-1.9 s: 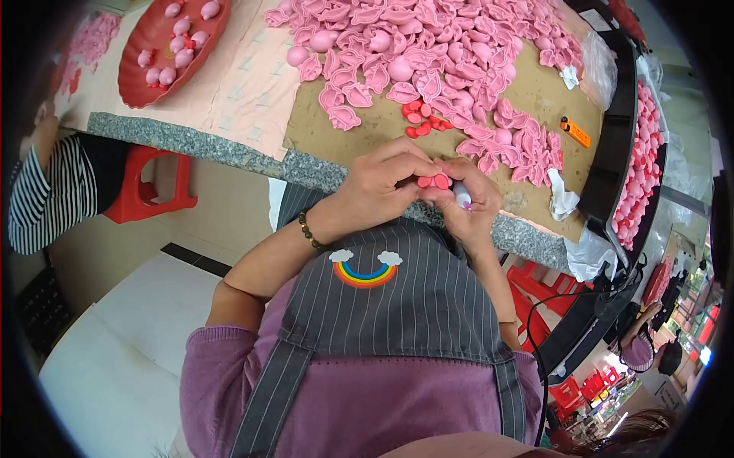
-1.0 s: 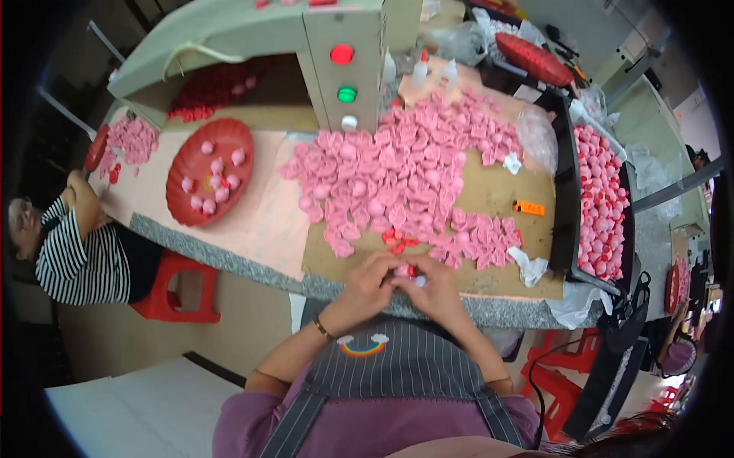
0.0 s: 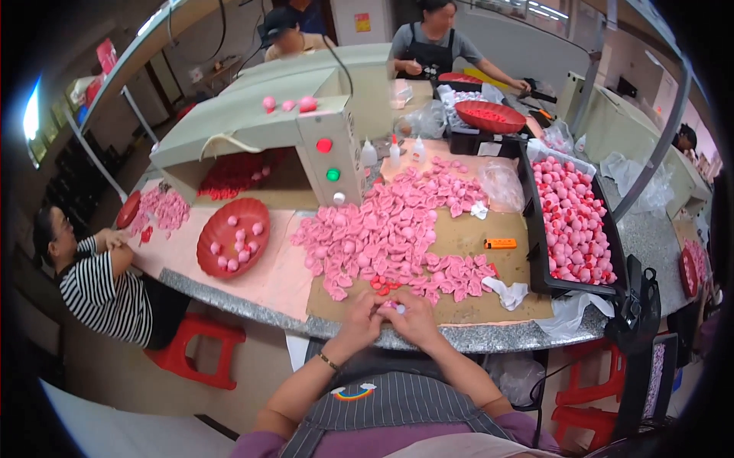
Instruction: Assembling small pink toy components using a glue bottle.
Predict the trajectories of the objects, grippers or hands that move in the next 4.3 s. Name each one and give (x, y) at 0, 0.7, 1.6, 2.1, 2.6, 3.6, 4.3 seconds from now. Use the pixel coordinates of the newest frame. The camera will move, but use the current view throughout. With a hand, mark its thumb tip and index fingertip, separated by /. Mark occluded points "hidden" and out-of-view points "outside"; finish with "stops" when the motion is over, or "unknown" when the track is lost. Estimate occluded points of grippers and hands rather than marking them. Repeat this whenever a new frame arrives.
small glue bottle with purple nozzle: (400, 309) (416, 297) (417, 306) (403, 305) (401, 318) (400, 321) (393, 310)
round pink toy with red feet: (390, 305) (388, 305) (379, 305) (362, 295) (369, 310) (369, 307) hidden
left hand: (382, 311)/(384, 301) (399, 306)/(392, 298) (390, 310)/(397, 297) (372, 303)/(373, 287) (373, 313)/(379, 306) (373, 315)/(376, 303) (313, 279)/(312, 264)
right hand: (382, 309)/(388, 300) (397, 297)/(401, 293) (398, 305)/(400, 303) (385, 307)/(386, 281) (376, 325)/(384, 300) (382, 322)/(387, 300) (397, 306)/(384, 290)

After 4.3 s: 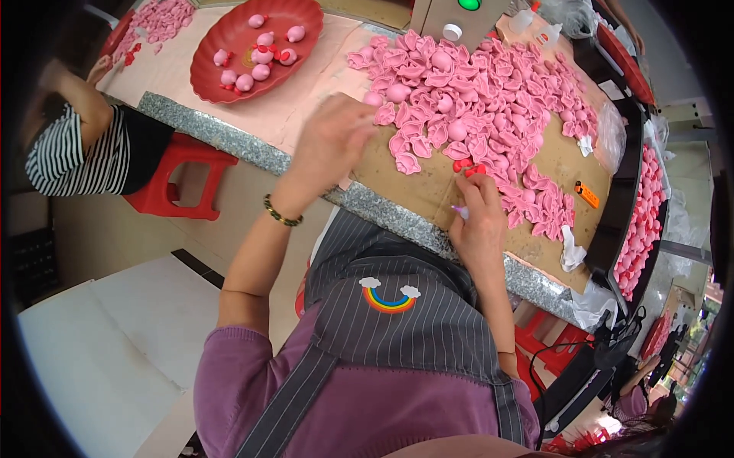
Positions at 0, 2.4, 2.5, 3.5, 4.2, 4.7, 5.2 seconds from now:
small glue bottle with purple nozzle: (463, 212) (488, 233) (489, 232) (486, 239) (499, 222) (511, 225) (511, 226)
pink toy half shell: hidden (457, 208) (460, 206) (463, 217) (443, 195) (451, 200) (456, 206)
pair of red toy feet: hidden (462, 214) (461, 216) (452, 208) (430, 186) (439, 200) (445, 206)
left hand: (367, 132)/(374, 112) (452, 216)/(461, 197) (451, 215)/(461, 195) (453, 221)/(462, 181) (434, 196)/(445, 170) (441, 206)/(454, 185) (447, 211)/(456, 192)
right hand: (468, 207)/(463, 183) (464, 218)/(469, 199) (464, 217)/(470, 196) (465, 225)/(465, 212) (476, 212)/(483, 196) (487, 224)/(500, 199) (499, 236)/(511, 219)

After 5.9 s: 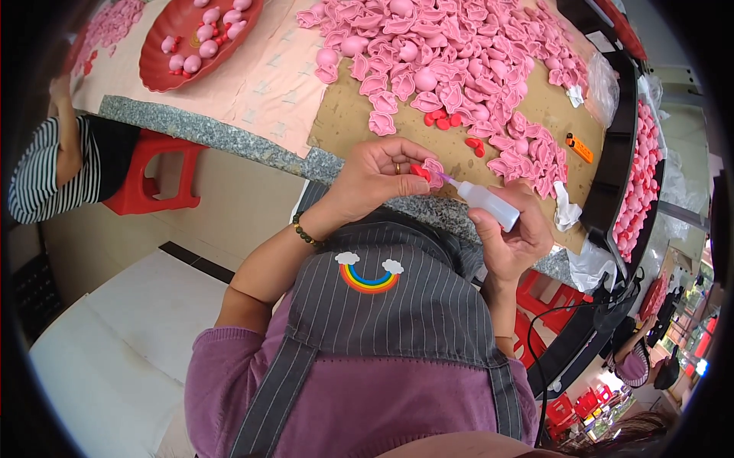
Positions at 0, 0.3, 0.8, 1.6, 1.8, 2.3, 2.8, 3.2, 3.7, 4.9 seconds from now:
pink toy half shell: (432, 172) (432, 173) (434, 174) (435, 177) (435, 176) (432, 172) (429, 165) (426, 161) stops
pair of red toy feet: (420, 173) (421, 173) (421, 174) (422, 174) (421, 174) (420, 171) (416, 166) (413, 163) stops
left hand: (425, 182)/(432, 158) (425, 184)/(433, 160) (425, 185)/(434, 160) (425, 187)/(435, 162) (425, 187)/(435, 161) (423, 182)/(433, 157) (419, 176)/(430, 150) (416, 171)/(425, 143) stops

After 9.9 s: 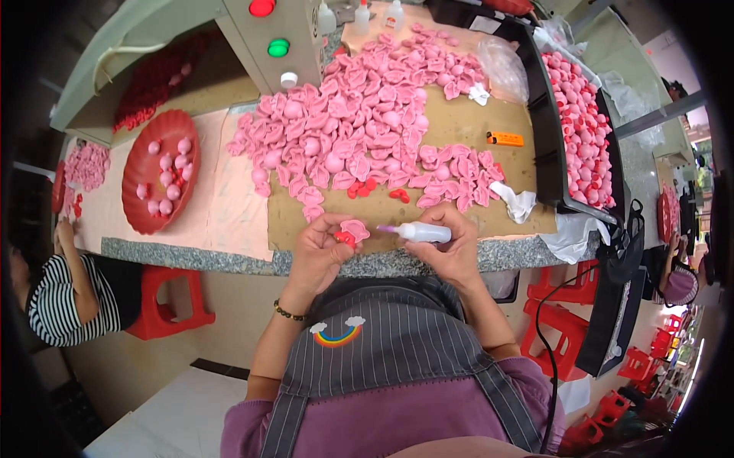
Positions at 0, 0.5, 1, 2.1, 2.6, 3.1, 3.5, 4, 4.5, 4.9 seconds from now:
small glue bottle with purple nozzle: (422, 232) (488, 184) (467, 95) (427, 215) (431, 220) (419, 233) stops
pink toy half shell: (356, 230) (349, 224) (353, 229) (358, 210) (372, 210) (378, 216) stops
pair of red toy feet: (345, 238) (340, 232) (342, 236) (349, 216) (361, 214) (370, 220) (372, 225) stops
pink toy half shell: hidden hidden (449, 88) (391, 209) (402, 209) (390, 217) (389, 219) stops
left hand: (350, 247)/(348, 216) (345, 241)/(343, 211) (344, 243)/(348, 216) (350, 223)/(354, 196) (363, 222)/(369, 194) (372, 229)/(371, 200) (374, 236)/(374, 206) stops
right hand: (410, 243)/(419, 224) (459, 188)/(465, 179) (451, 96)/(458, 90) (397, 216)/(397, 198) (400, 225)/(402, 203) (393, 229)/(394, 208) (391, 233)/(393, 212) stops

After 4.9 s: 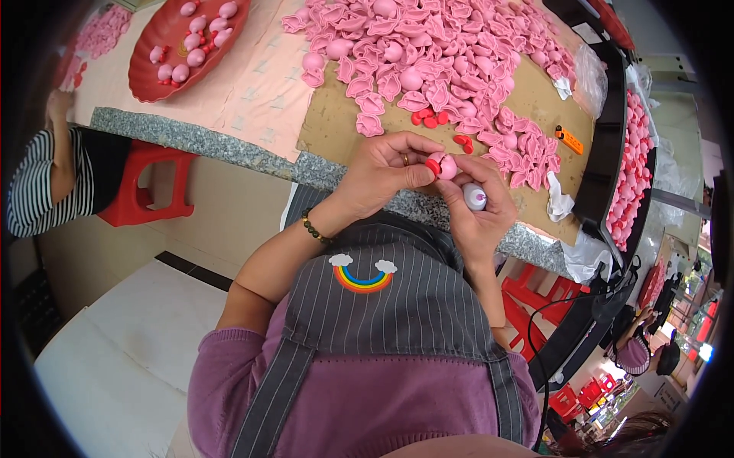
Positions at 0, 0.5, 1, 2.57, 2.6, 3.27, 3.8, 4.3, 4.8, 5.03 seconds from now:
small glue bottle with purple nozzle: (474, 196) (473, 195) (455, 194) (469, 205) (469, 206) (467, 198) (462, 208) (461, 210) (466, 201) (474, 193)
pink toy half shell: (439, 160) (439, 161) (436, 158) (442, 183) (442, 183) (439, 173) (439, 180) (439, 180) (440, 167) (446, 163)
pair of red toy feet: (432, 166) (432, 166) (428, 166) (446, 187) (446, 188) (442, 176) (442, 182) (443, 184) (443, 170) (451, 167)
pink toy half shell: (448, 167) (445, 167) (442, 164) (451, 185) (452, 186) (449, 175) (448, 182) (448, 183) (447, 169) (454, 165)
left hand: (428, 172)/(438, 148) (428, 173)/(438, 149) (427, 173)/(434, 148) (433, 190)/(437, 171) (433, 190)/(437, 171) (432, 182)/(436, 165) (433, 184)/(442, 167) (433, 185)/(442, 170) (430, 170)/(441, 151) (441, 172)/(450, 151)
right hand: (443, 181)/(458, 161) (442, 180)/(456, 161) (427, 181)/(448, 155) (436, 195)/(454, 166) (437, 195)/(454, 166) (431, 191)/(453, 165) (428, 196)/(452, 186) (426, 200)/(452, 187) (446, 181)/(450, 175) (452, 179)/(449, 170)

